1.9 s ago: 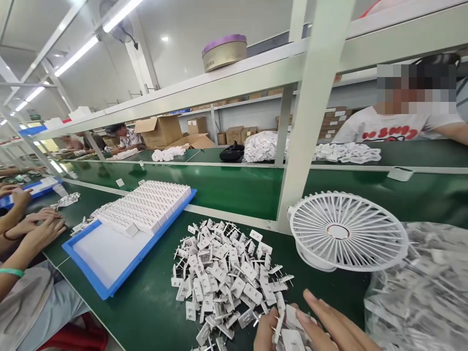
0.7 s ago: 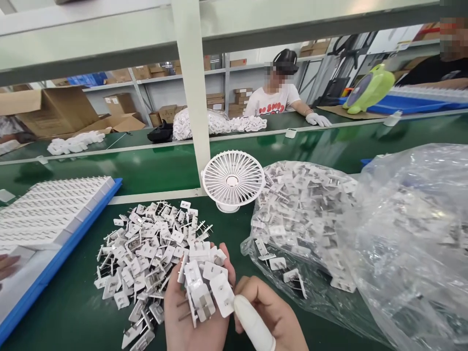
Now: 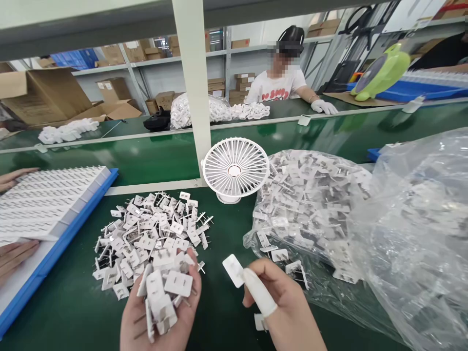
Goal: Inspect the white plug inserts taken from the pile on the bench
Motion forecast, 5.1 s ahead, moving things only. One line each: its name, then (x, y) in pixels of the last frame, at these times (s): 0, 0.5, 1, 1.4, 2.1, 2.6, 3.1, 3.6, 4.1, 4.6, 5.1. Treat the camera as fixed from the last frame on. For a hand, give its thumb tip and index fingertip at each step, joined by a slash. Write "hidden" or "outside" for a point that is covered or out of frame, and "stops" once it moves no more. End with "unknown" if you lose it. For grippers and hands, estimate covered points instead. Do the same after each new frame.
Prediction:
handful of white plug inserts: (166, 291) (173, 303) (205, 321) (203, 316) (198, 318) (197, 320) (199, 324) (203, 319) (203, 322) (206, 327) (205, 329)
white plug insert: hidden (175, 269) (209, 277) (208, 273) (201, 279) (195, 274) (187, 286) (201, 265) (200, 251) (192, 241) hidden
left hand: (154, 267)/(169, 250) (163, 274)/(174, 259) (200, 273)/(213, 274) (196, 269)/(208, 271) (189, 274)/(197, 270) (193, 276)/(201, 273) (199, 281)/(204, 279) (205, 278)/(214, 277) (198, 276)/(204, 277) (201, 280)/(206, 282) (205, 280)/(207, 288)
right hand: (238, 264)/(244, 289) (197, 268)/(189, 269) (223, 276)/(212, 271) (217, 271)/(203, 269) (217, 254)/(205, 257) (209, 266)/(197, 257) (203, 273)/(192, 284) (206, 268)/(213, 268) (205, 243)/(211, 254) (201, 243)/(201, 247) (215, 287)/(206, 296)

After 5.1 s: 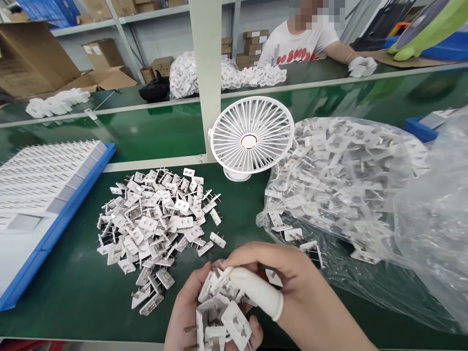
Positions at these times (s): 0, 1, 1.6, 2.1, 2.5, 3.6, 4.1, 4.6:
handful of white plug inserts: (219, 314) (219, 314) (219, 312) (208, 317) (209, 318) (198, 315) (205, 317) (200, 317)
white plug insert: (222, 280) (203, 246) (204, 250) stops
white plug insert: hidden (221, 286) (251, 254) (264, 263) (263, 263) hidden hidden hidden
white plug insert: hidden hidden (242, 292) (231, 295) (231, 295) (220, 293) (235, 274) (232, 283)
left hand: (217, 263)/(219, 272) (218, 264)/(223, 271) (212, 262)/(221, 263) (205, 270)/(211, 265) (208, 271)/(211, 267) (194, 269)/(198, 265) (203, 271)/(212, 261) (197, 275)/(201, 262)
right hand: (231, 275)/(222, 285) (230, 264)/(209, 245) (248, 244)/(249, 249) (271, 243)/(245, 244) (271, 247)/(256, 248) (220, 254)/(200, 237) (242, 277)/(237, 277) (241, 296)/(240, 287)

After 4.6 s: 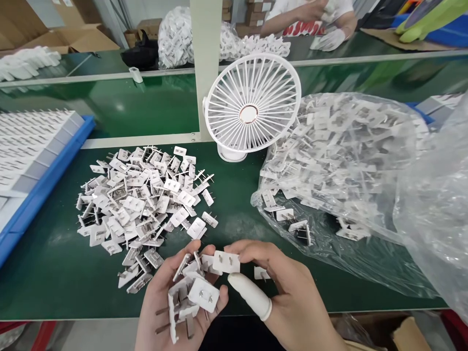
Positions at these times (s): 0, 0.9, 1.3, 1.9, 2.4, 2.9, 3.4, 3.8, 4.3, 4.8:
handful of white plug inserts: (192, 292) (193, 298) (190, 295) (186, 290) (182, 285) (183, 286) (167, 296) (180, 322) (185, 328) (184, 324)
white plug insert: (227, 261) (227, 265) (226, 264) (225, 264) (224, 262) (224, 266) (186, 220) hidden hidden hidden
white plug insert: hidden hidden hidden hidden (189, 251) (190, 251) (174, 261) (217, 251) (218, 262) (217, 263)
left hand: (189, 253)/(194, 240) (189, 261)/(191, 248) (187, 260)/(188, 247) (188, 260)/(190, 246) (177, 262)/(194, 245) (179, 262)/(194, 245) (169, 265)/(172, 252) (186, 266)/(190, 259) (189, 275)/(200, 255) (189, 271)/(205, 262)
right hand: (235, 273)/(235, 265) (226, 263)/(228, 255) (222, 270)/(215, 257) (220, 271)/(203, 255) (231, 265)/(221, 253) (228, 265)/(218, 253) (200, 214)/(191, 207) (222, 242)/(213, 241) (231, 266)/(215, 248) (225, 268)/(212, 251)

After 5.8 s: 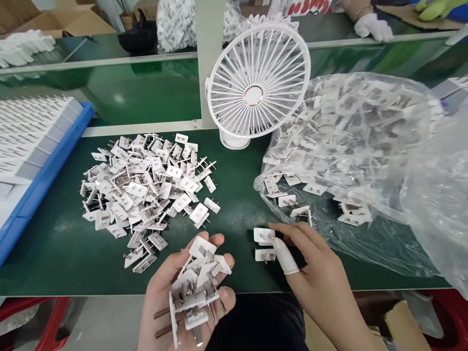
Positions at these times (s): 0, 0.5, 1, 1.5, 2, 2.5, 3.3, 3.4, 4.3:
handful of white plug inserts: (196, 288) (205, 300) (197, 308) (192, 310) (190, 297) (198, 302) (198, 301) (197, 301) (203, 303)
white plug insert: (203, 249) (214, 256) (222, 260) (218, 265) hidden hidden hidden hidden hidden
white plug insert: hidden hidden hidden hidden hidden (209, 234) (206, 197) (207, 196) (221, 181)
left hand: (197, 247)/(201, 231) (211, 253)/(213, 250) (196, 249)/(205, 249) (195, 251)/(200, 250) (190, 243)/(201, 243) (196, 237)/(219, 258) (199, 242)/(215, 257) (197, 237)/(217, 251) (209, 247)/(222, 261)
right hand: (282, 243)/(269, 229) (221, 257)/(202, 254) (236, 241)/(218, 254) (230, 276)/(216, 255) (185, 228)/(168, 229) (225, 228)/(219, 236) (218, 216)/(216, 191) (200, 216)/(188, 199) (236, 258)/(229, 245)

